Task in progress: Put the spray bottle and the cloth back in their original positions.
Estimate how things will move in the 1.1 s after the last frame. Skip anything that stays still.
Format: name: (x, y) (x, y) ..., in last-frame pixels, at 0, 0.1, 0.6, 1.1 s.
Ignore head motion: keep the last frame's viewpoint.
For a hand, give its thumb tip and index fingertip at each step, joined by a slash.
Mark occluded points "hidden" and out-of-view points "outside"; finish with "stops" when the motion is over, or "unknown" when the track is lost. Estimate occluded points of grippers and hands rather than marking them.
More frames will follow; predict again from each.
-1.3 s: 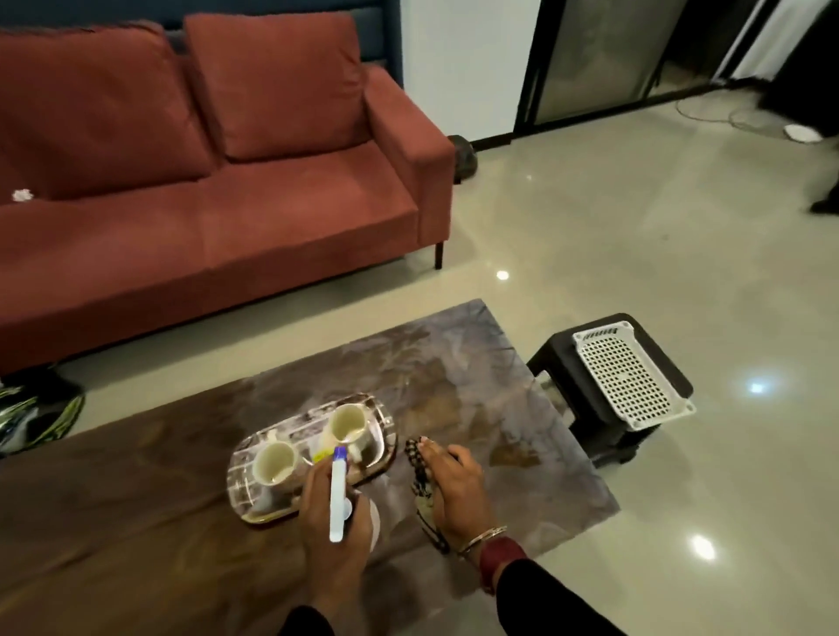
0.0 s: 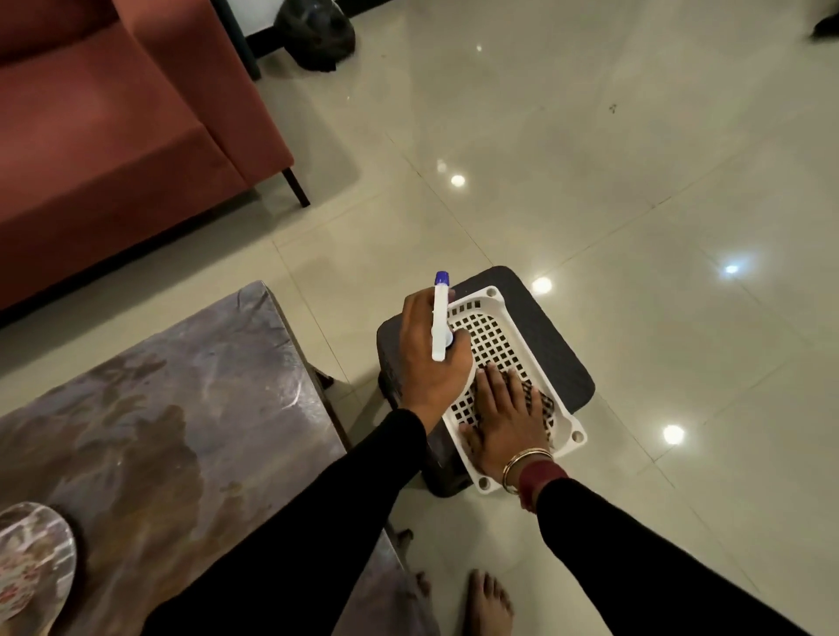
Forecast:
white spray bottle with purple nozzle: (443, 330) (451, 319) (458, 302) (458, 318)
left hand: (452, 333)/(450, 297) (460, 323)/(458, 291) (465, 309)/(470, 276) (465, 330)/(467, 316)

